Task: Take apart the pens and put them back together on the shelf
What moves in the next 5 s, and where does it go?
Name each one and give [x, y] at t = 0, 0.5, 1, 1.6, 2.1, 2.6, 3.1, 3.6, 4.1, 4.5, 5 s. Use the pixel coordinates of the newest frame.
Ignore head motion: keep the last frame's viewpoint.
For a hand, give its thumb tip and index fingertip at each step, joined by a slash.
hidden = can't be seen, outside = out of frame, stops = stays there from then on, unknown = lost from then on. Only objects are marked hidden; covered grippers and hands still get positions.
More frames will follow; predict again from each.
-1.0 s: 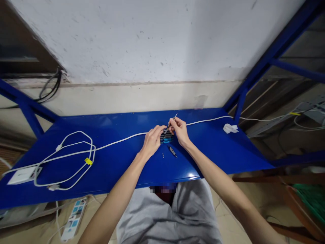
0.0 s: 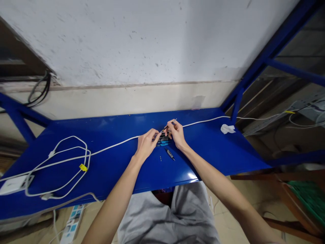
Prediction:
gray pen grip section: [170, 155] [170, 155] [170, 155] [170, 155] [170, 155] [170, 155] [170, 155] [170, 155] [173, 151] [168, 136] [167, 133]
thin pen refill: [169, 125] [163, 129] [160, 132] hidden hidden hidden hidden hidden hidden hidden hidden
right hand: [168, 121]/[168, 125] [160, 130]/[160, 129] [162, 129]/[163, 132] [158, 136]/[160, 136] [159, 158]/[159, 162] [161, 130]/[161, 133] [160, 133]/[163, 134] [162, 132]/[166, 142] [166, 152]/[170, 151] [170, 138]/[168, 138] [167, 131]/[165, 131]

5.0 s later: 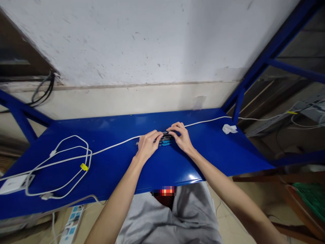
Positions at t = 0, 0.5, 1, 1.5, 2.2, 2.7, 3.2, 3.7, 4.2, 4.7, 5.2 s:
left hand: [162, 135]/[164, 135] [164, 137]/[164, 131] [164, 141]/[168, 127] [167, 145]/[175, 129] [161, 133]/[161, 133] [160, 132]/[161, 133] [163, 133]/[163, 131] [164, 135]/[163, 132] [163, 135]/[164, 134] [161, 134]/[163, 134] [161, 137]/[163, 134]
right hand: [169, 131]/[167, 131] [168, 134]/[166, 133] [163, 140]/[164, 138] [166, 135]/[163, 139] [167, 133]/[167, 130] [167, 132]/[168, 133] [168, 132]/[168, 133] [169, 131]/[171, 137] [169, 131]/[173, 140] [169, 133]/[168, 134] [170, 133]/[168, 137]

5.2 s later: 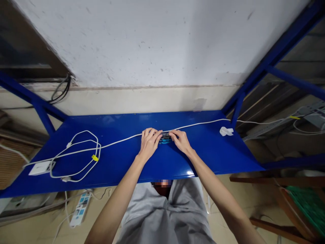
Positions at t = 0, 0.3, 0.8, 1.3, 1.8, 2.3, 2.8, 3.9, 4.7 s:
gray pen grip section: [168, 134] [166, 139] [166, 142] [167, 146] stops
clear pen barrel: [162, 134] [160, 139] [158, 143] [157, 145] stops
left hand: [161, 136]/[162, 133] [160, 141]/[160, 140] [163, 144]/[161, 143] [158, 146]/[162, 143] [156, 142]/[160, 133] [155, 136]/[152, 126] [151, 134]/[146, 122] [151, 146]/[140, 126] [142, 143]/[148, 133]
right hand: [169, 133]/[167, 136] [166, 137]/[167, 142] [167, 143]/[167, 142] [172, 134]/[171, 131] [176, 131]/[176, 127] [173, 133]/[174, 125] [174, 133]/[176, 123] [174, 139]/[184, 126] [186, 139]/[185, 124]

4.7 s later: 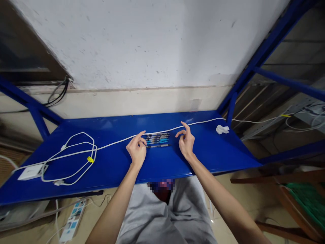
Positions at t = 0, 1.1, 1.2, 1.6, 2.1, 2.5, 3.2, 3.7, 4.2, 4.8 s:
gray pen grip section: [164, 145] [164, 145] [164, 145] [164, 145] [164, 145] [164, 145] [164, 145] [164, 145] [166, 131] [163, 127]
clear pen barrel: [154, 146] [154, 146] [154, 146] [154, 146] [154, 146] [154, 146] [154, 146] [154, 146] [159, 131] [155, 127]
left hand: [139, 143]/[145, 132] [149, 135]/[151, 137] [151, 136]/[153, 138] [153, 137]/[157, 140] [138, 135]/[148, 145] [132, 138]/[138, 130] [142, 133]/[121, 125] [142, 137]/[137, 124] [156, 132]/[160, 128] [152, 128]/[154, 130]
right hand: [184, 138]/[181, 123] [175, 132]/[173, 134] [173, 133]/[171, 135] [172, 134]/[174, 138] [186, 128]/[173, 134] [187, 131]/[178, 136] [177, 132]/[181, 128] [168, 139]/[167, 137] [168, 130]/[168, 133] [163, 126]/[162, 126]

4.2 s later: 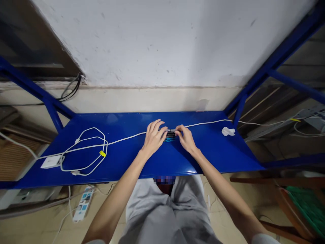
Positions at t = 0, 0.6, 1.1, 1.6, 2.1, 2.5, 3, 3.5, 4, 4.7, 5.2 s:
gray pen grip section: [173, 131] [169, 126] [169, 126] [169, 125] [168, 127] [167, 126] [168, 128] [169, 129] [169, 127] [180, 127] [183, 127]
clear pen barrel: [167, 131] [162, 127] [163, 126] [164, 126] [163, 128] [163, 129] [163, 129] [164, 131] [165, 129] [160, 125] [166, 130]
left hand: [164, 132]/[167, 128] [159, 127]/[160, 129] [159, 127]/[161, 129] [162, 127]/[163, 121] [163, 128]/[163, 122] [162, 127]/[164, 127] [161, 127]/[160, 131] [165, 128]/[164, 129] [161, 128]/[166, 128] [155, 126]/[161, 126] [166, 128]/[168, 128]
right hand: [175, 130]/[175, 133] [170, 126]/[169, 126] [168, 127]/[167, 124] [170, 125]/[167, 125] [170, 125]/[168, 127] [169, 128]/[166, 127] [168, 128]/[167, 129] [172, 129]/[166, 126] [168, 129]/[166, 127] [176, 123]/[175, 128] [171, 128]/[169, 131]

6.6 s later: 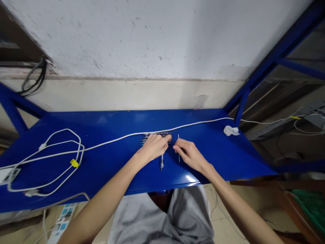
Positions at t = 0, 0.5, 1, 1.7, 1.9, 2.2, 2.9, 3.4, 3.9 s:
gray pen grip section: [181, 134] [179, 143] [177, 151] [177, 149] [173, 150] [165, 160] stops
thin pen refill: [179, 148] [171, 148] [165, 164] stops
pen with blue grip: [162, 144] [162, 144] [162, 144] [162, 144] [162, 144] [161, 144] [164, 129] stops
left hand: [166, 142]/[169, 141] [167, 142]/[169, 140] [160, 133]/[162, 133] [160, 133]/[162, 134] [160, 133]/[162, 134] [158, 131]/[161, 131] [163, 130]/[163, 127] [159, 127]/[159, 127] [151, 129]/[156, 131]
right hand: [174, 146]/[177, 154] [167, 159]/[171, 163] [169, 151]/[168, 154] [177, 148]/[171, 144] [174, 150]/[170, 146] [168, 145]/[168, 144] [172, 125]/[171, 127] [166, 124]/[165, 129] [163, 128]/[162, 127]

